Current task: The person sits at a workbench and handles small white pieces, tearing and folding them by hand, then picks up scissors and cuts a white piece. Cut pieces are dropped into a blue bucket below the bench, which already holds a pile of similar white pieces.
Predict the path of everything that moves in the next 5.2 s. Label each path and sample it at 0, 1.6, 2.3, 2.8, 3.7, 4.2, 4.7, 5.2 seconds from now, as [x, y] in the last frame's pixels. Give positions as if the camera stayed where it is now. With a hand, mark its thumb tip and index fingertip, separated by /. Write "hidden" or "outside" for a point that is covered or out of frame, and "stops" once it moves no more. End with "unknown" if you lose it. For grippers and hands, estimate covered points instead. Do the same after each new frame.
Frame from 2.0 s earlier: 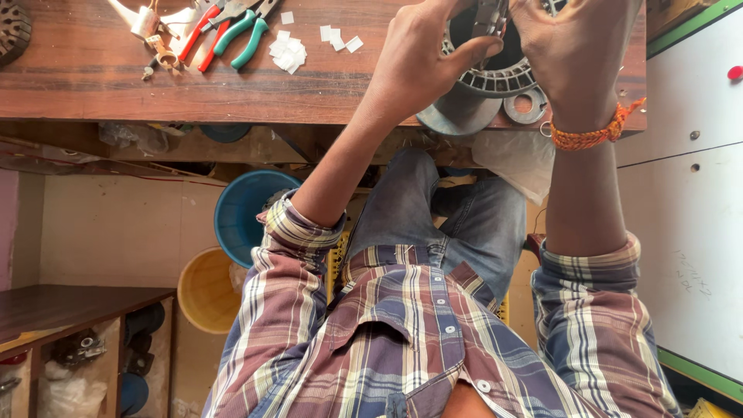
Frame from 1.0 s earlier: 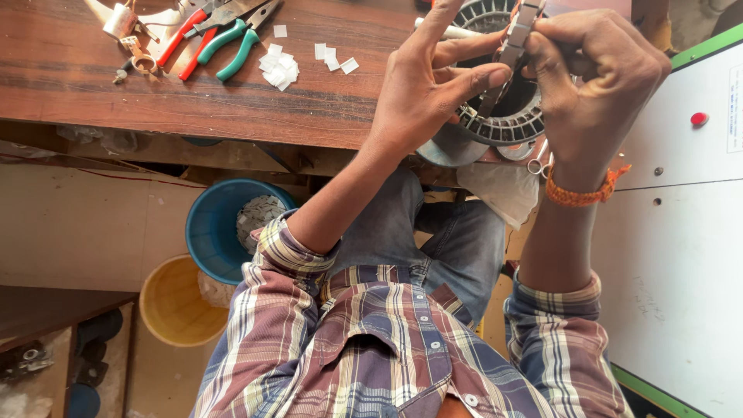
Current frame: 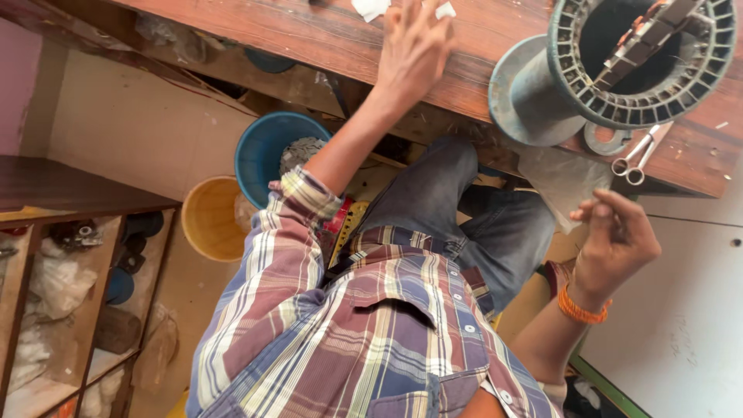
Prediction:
small white square piece: [446, 10] hidden [456, 209] [460, 206] [477, 207] [485, 218] [496, 222] [489, 208]
left hand: [450, 40]/[445, 21] [358, 141]/[378, 154] [455, 214]/[456, 202] [464, 209]/[463, 208] [480, 211]/[470, 208] [473, 210]/[462, 207] [487, 220]/[490, 206] [491, 216]/[489, 205]
right hand: [600, 197]/[596, 194] [460, 199]/[463, 190] [464, 207]/[462, 199] [467, 213]/[463, 202] [482, 209]/[480, 206] [508, 224]/[507, 223] [506, 218]/[500, 211] [500, 218]/[502, 209]

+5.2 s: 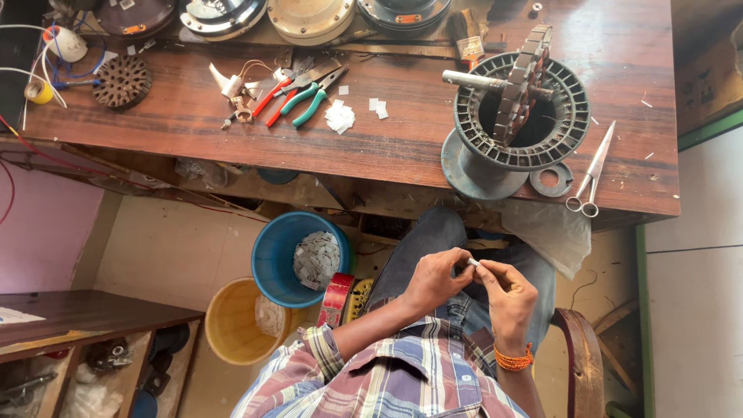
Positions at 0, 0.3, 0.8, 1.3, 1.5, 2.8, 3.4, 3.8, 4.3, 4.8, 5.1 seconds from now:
small white square piece: [472, 262] [470, 264] [487, 269] [481, 263] [477, 266] [483, 262] [484, 260] [488, 257] [484, 260] [479, 269] [476, 265]
left hand: [472, 268]/[468, 258] [467, 267]/[463, 259] [474, 271]/[489, 258] [474, 260]/[475, 258] [471, 264]/[474, 261] [477, 262]/[478, 258] [483, 262]/[480, 259] [482, 261]/[483, 256] [472, 263]/[477, 255] stops

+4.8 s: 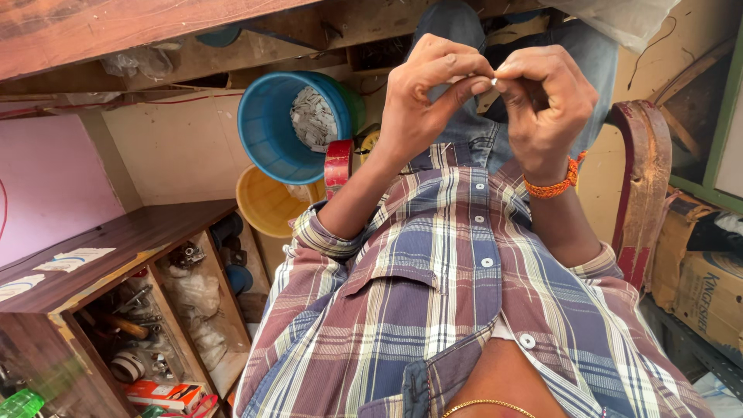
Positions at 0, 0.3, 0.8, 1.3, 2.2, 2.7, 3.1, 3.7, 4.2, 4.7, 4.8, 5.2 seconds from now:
small white square piece: [493, 81] [489, 78] [485, 71] [485, 77] [481, 112] [474, 83] [471, 84] [475, 92] [468, 99] [475, 86] [471, 89] hidden
left hand: [486, 87]/[486, 70] [485, 82]/[482, 68] [474, 79]/[478, 70] [478, 90]/[476, 78] [474, 110]/[473, 104] [461, 87]/[461, 81] [462, 92]/[465, 86] [467, 101]/[462, 87] [440, 92]/[460, 85] [462, 94]/[463, 78] [464, 98]/[460, 71] [458, 266]/[464, 276]
right hand: [491, 70]/[506, 68] [489, 77]/[502, 75] [494, 67]/[508, 64] [492, 85]/[496, 76] [492, 117]/[487, 117] [481, 86]/[480, 75] [486, 76]/[478, 78] [483, 89]/[483, 85] [483, 95]/[479, 61] [471, 91]/[483, 77] [474, 91]/[488, 86] [491, 83]/[479, 71]

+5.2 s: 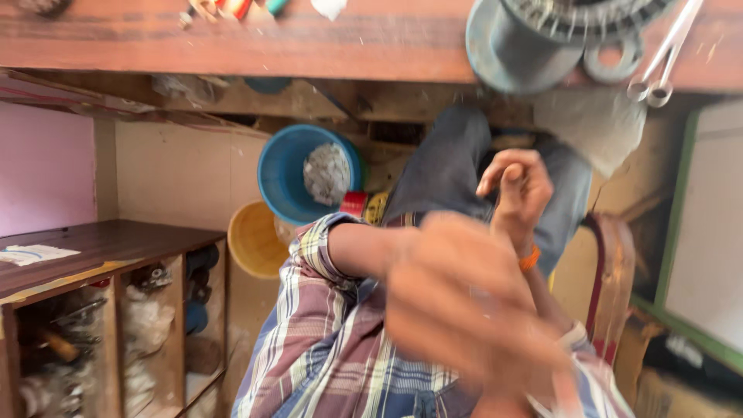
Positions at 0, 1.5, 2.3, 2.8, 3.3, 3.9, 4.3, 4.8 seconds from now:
left hand: [504, 291]/[506, 302] [583, 360]/[604, 327] [568, 220]/[597, 205] [506, 204]/[515, 185] [501, 289]/[492, 273] [420, 365]/[463, 261] [419, 341]/[456, 270] [445, 301]/[461, 266]
right hand: [514, 170]/[503, 161] [514, 162]/[510, 157] [552, 194]/[570, 178] [510, 184]/[510, 184] [626, 339]/[620, 326] outside outside outside

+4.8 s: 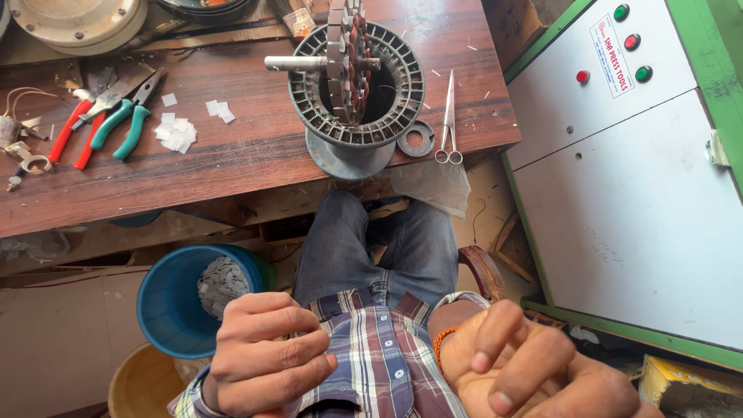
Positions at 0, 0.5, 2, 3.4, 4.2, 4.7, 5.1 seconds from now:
small white square piece: hidden hidden [375, 249] [340, 251] [315, 230] stops
steel scissors: [449, 117] [449, 117] [449, 117] [463, 211] [337, 267] stops
left hand: [304, 404]/[329, 357] outside/[351, 352] [373, 257]/[371, 246] [326, 246]/[330, 244] [305, 230]/[306, 225] stops
right hand: [568, 409]/outside [542, 386]/[541, 402] [379, 248]/[379, 244] [446, 250]/[435, 233] [365, 341]/[343, 320] [364, 341]/[338, 317] [359, 335]/[340, 311]

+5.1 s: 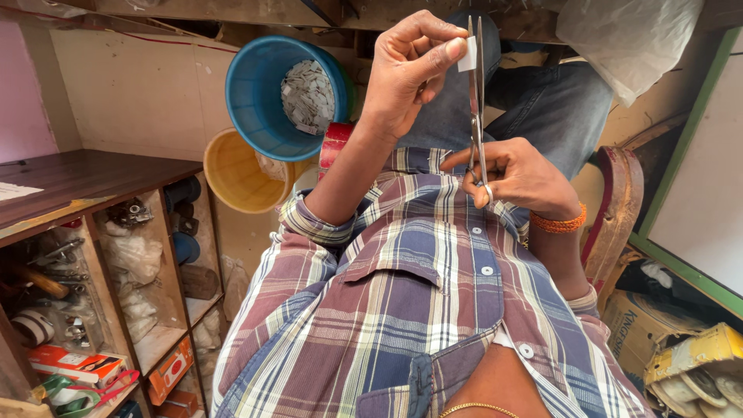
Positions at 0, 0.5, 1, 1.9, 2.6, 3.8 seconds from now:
small white square piece: [467, 55] [472, 56] [473, 56] [475, 54] [478, 55] [482, 51]
steel scissors: [476, 114] [480, 116] [480, 118] [484, 115] [489, 114] [537, 114]
left hand: [455, 48]/[457, 41] [460, 50]/[462, 43] [462, 49]/[462, 43] [465, 47]/[467, 41] [471, 47]/[473, 42] [480, 44]/[487, 39]
right hand: [467, 204]/[447, 168] [469, 207]/[448, 167] [467, 206]/[448, 165] [472, 196]/[458, 165] [486, 191]/[472, 169] [498, 201]/[482, 150]

